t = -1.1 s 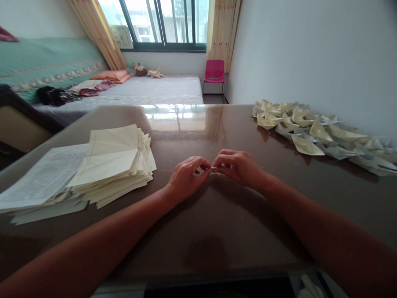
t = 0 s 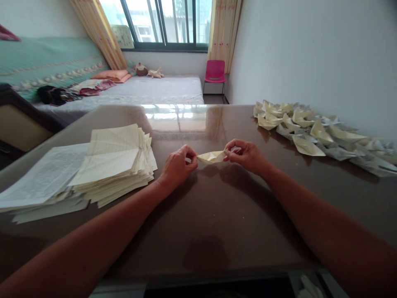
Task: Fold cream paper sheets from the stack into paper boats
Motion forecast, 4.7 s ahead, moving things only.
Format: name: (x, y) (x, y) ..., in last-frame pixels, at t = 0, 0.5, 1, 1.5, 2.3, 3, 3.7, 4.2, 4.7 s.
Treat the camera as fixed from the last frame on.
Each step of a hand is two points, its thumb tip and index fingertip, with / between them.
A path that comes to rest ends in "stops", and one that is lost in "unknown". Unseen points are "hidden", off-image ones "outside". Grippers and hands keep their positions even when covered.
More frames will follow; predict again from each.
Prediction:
cream paper boat: (211, 157) (212, 164) (209, 163) (209, 167) (208, 171) (206, 175) (210, 169) stops
left hand: (196, 159)/(195, 158) (205, 174)/(209, 162) (204, 172)/(200, 173) (207, 174)/(203, 175) (207, 169)/(206, 165) (209, 170)/(207, 175) (209, 176)/(209, 171) (206, 171)/(202, 174) (204, 167)/(203, 165)
right hand: (224, 153)/(226, 154) (221, 161)/(220, 159) (218, 174)/(211, 165) (216, 173)/(211, 170) (217, 175)/(213, 177) (213, 171)/(214, 170) (216, 174)/(217, 173) (218, 168)/(218, 170) (216, 165)/(216, 164)

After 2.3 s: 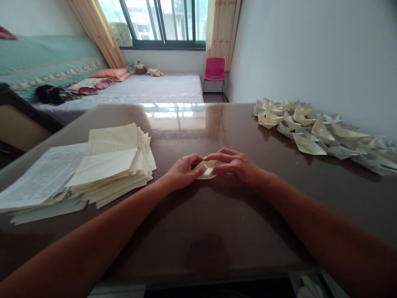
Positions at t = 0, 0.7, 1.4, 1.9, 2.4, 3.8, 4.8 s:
left hand: (207, 168)/(206, 165) (209, 169)/(207, 174) (208, 176)/(208, 170) (205, 171)/(201, 174) (204, 166)/(203, 164) (202, 168)/(202, 169) (202, 175)/(201, 174)
right hand: (216, 175)/(213, 177) (213, 171)/(214, 170) (216, 174)/(217, 172) (218, 168)/(217, 169) (215, 165)/(216, 163) (217, 168)/(215, 167) (222, 162)/(213, 162)

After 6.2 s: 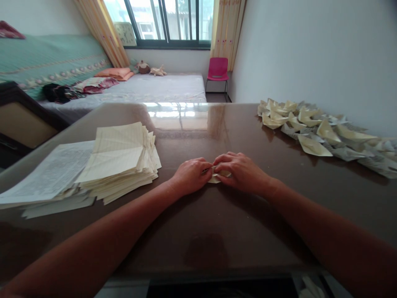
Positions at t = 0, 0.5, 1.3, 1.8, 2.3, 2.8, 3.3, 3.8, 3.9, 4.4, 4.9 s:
cream paper boat: (216, 177) (215, 176) (215, 171) (223, 170) (219, 172) (217, 171) (223, 172) (215, 170) (219, 170) (335, 137) (287, 133)
left hand: (213, 170)/(214, 173) (212, 172)/(214, 167) (213, 179)/(207, 177) (213, 175)/(208, 175) (215, 178)/(211, 181) (209, 175)/(208, 179) (210, 181)/(211, 176) (207, 171)/(203, 164) (208, 170)/(204, 165) (206, 164)/(205, 164) (206, 165)/(206, 166)
right hand: (218, 176)/(216, 175) (218, 173)/(218, 173) (218, 172)/(220, 174) (234, 177)/(227, 169) (227, 172)/(227, 172) (219, 170)/(220, 173) (235, 144)/(229, 145) (222, 174)/(221, 172) (226, 171)/(225, 172) (320, 141)/(324, 149) (286, 132)/(291, 128)

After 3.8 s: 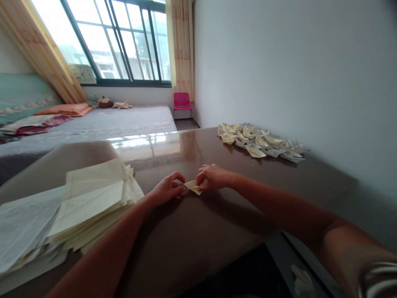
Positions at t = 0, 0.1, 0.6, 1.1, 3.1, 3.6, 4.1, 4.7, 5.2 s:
cream paper boat: (194, 186) (197, 185) (262, 145) (239, 146) stops
creased cream paper sheet: (90, 192) (90, 192) (90, 192) (90, 192) (96, 192) (184, 181) (185, 175) (192, 179) (190, 179)
left hand: (188, 188)/(184, 184) (189, 187)/(185, 184) (187, 183)/(186, 184) (187, 184)/(187, 185) (111, 188)/(104, 196) (203, 191)/(205, 190) (171, 164)/(183, 173) (183, 181)/(177, 168) (184, 187)/(188, 187)
right hand: (200, 188)/(200, 187) (203, 184)/(203, 185) (256, 148)/(261, 153) (239, 145)/(241, 142) (206, 173)/(201, 170) (212, 177)/(201, 161) (199, 177)/(202, 181) (203, 175)/(206, 176) (201, 172)/(198, 173)

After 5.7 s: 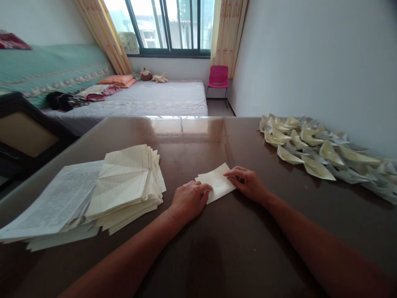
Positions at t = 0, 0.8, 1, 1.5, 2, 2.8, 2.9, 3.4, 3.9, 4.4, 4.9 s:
creased cream paper sheet: (216, 183) (215, 182) (213, 180) (214, 180) (215, 181) (216, 181) (215, 181) (212, 181) (213, 179) (210, 178) (217, 181)
left hand: (207, 191)/(212, 191) (208, 191)/(210, 190) (221, 203)/(225, 188) (225, 214)/(228, 193) (225, 214)/(229, 193) (217, 214)/(220, 196) (214, 213)/(217, 200) (209, 201)/(212, 199) (210, 199)/(210, 198) (212, 195)/(210, 197) (202, 192)/(215, 184)
right hand: (230, 178)/(224, 177) (225, 177)/(223, 177) (225, 177)/(223, 177) (225, 177)/(223, 177) (229, 174)/(225, 173) (230, 218)/(224, 188) (230, 215)/(224, 188) (216, 202)/(210, 188) (217, 198)/(213, 192) (227, 183)/(218, 178) (230, 180)/(220, 179)

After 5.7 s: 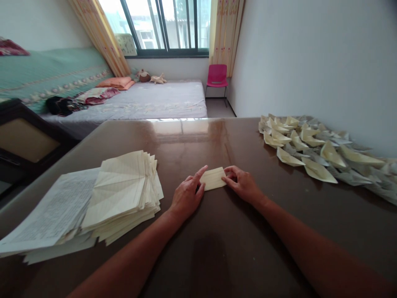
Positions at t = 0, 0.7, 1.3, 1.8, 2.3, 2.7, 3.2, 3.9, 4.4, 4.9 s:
left hand: (203, 185)/(205, 168) (207, 188)/(210, 181) (207, 187)/(208, 181) (216, 202)/(218, 187) (216, 202)/(216, 188) (215, 200)/(216, 189) (211, 198)/(213, 189) (207, 193)/(208, 191) stops
right hand: (224, 178)/(223, 173) (223, 179)/(220, 178) (223, 180)/(220, 178) (223, 179)/(220, 177) (220, 185)/(215, 184) (225, 194)/(218, 187) (227, 194)/(220, 186) (232, 193)/(225, 189) (223, 186)/(224, 169) (224, 186)/(223, 169)

